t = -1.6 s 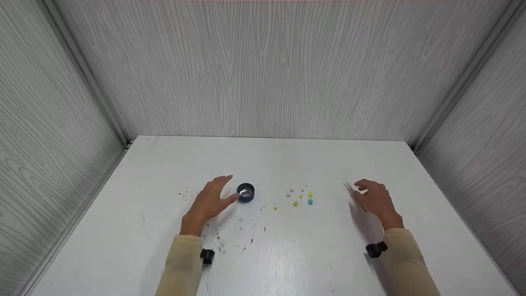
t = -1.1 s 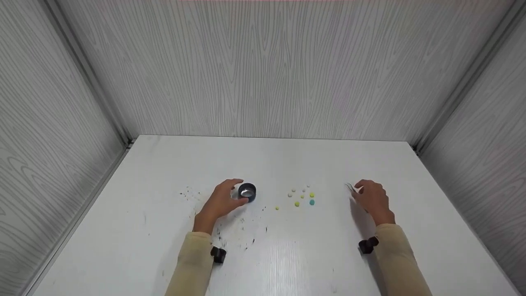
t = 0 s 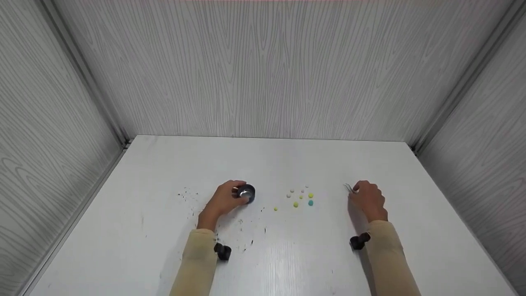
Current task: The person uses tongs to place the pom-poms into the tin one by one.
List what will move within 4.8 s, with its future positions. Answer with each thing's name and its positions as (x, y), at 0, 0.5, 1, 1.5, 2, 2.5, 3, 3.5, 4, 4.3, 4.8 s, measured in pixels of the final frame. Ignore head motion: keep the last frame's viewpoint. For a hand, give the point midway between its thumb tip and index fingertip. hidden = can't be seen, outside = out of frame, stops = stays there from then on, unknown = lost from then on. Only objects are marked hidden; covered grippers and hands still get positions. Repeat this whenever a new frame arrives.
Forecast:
metal tweezers: (352, 192) (349, 190) (337, 182) (334, 185) (329, 189) (326, 191) (326, 193) (327, 192) (321, 190) (314, 187) (300, 187)
yellow pom-pom: (311, 196) (311, 196) (311, 196) (311, 196) (311, 196) (311, 196) (313, 197) (313, 196) (307, 193) (300, 191) (286, 191)
right hand: (350, 188) (347, 187) (334, 180) (327, 182) (322, 186) (320, 189) (321, 190) (322, 189) (316, 188) (308, 185) (294, 185)

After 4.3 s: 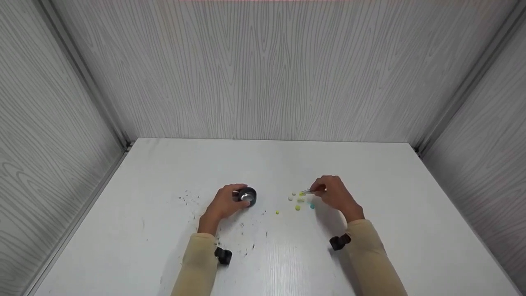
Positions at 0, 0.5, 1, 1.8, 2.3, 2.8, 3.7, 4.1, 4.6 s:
metal tweezers: (316, 191) (301, 191) (289, 189) (271, 190) (266, 191) (269, 189) (304, 189) (306, 193) (305, 195)
yellow pom-pom: (302, 194) (288, 194) (277, 192) (258, 193) (254, 193) (250, 197) stops
right hand: (310, 188) (296, 187) (285, 186) (266, 186) (262, 186) (266, 185) (297, 186) (300, 190) (301, 191)

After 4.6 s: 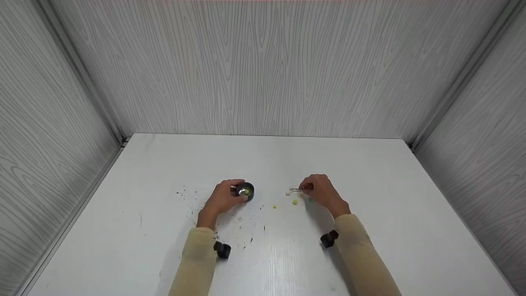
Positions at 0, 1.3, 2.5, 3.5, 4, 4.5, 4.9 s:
metal tweezers: (302, 190) (284, 184) (260, 185) (276, 181) (293, 185) (302, 190) (306, 191)
white pom-pom: (288, 193) (269, 188) (247, 189) hidden hidden hidden hidden
right hand: (298, 186) (280, 181) (256, 180) (270, 177) (287, 182) (296, 187) (301, 188)

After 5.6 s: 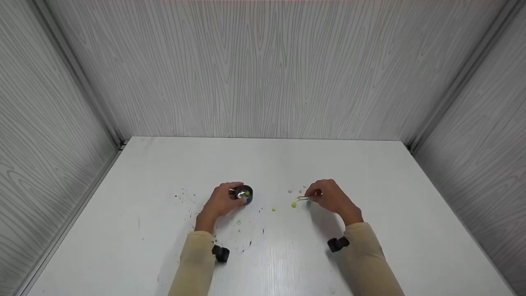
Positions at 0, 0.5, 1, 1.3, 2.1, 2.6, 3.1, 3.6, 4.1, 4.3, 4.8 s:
metal tweezers: (309, 197) (308, 199) (308, 200) (307, 200) (285, 191) (261, 187) (253, 188) (270, 185) (289, 185) (297, 187) (309, 188)
yellow pom-pom: (294, 205) (294, 205) (295, 205) (294, 206) (272, 195) (249, 191) (248, 195) stops
right hand: (304, 194) (303, 196) (304, 197) (304, 197) (281, 187) (258, 183) (250, 182) (264, 181) (284, 183) (290, 184) (304, 186)

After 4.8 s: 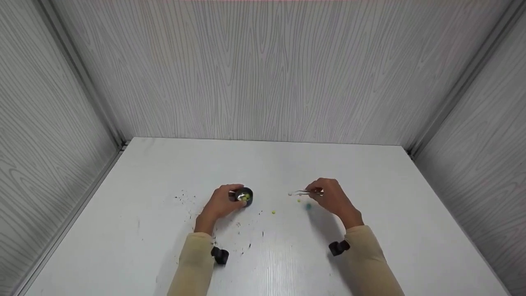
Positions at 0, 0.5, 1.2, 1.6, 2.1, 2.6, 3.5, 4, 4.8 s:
metal tweezers: (309, 192) (315, 192) (325, 199) (324, 201) (324, 202) (321, 199) (301, 193) (285, 188) (264, 191)
blue pom-pom: (309, 206) (309, 206) (309, 206) (309, 206) (310, 207) (307, 202) (286, 196) (270, 192) (250, 195)
right hand: (304, 189) (310, 190) (319, 197) (318, 199) (318, 201) (315, 197) (295, 190) (279, 186) (259, 187)

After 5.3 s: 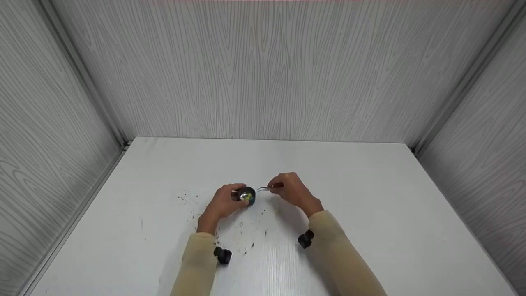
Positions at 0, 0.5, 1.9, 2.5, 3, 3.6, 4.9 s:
metal tweezers: (270, 188) (295, 186) (307, 189) (305, 186) (294, 184) (279, 186) (261, 188)
white pom-pom: (293, 193) (293, 193) (293, 193) (291, 188) (280, 188) (266, 190) (250, 192)
right hand: (266, 185) (289, 183) (302, 186) (300, 183) (289, 181) (275, 183) (255, 184)

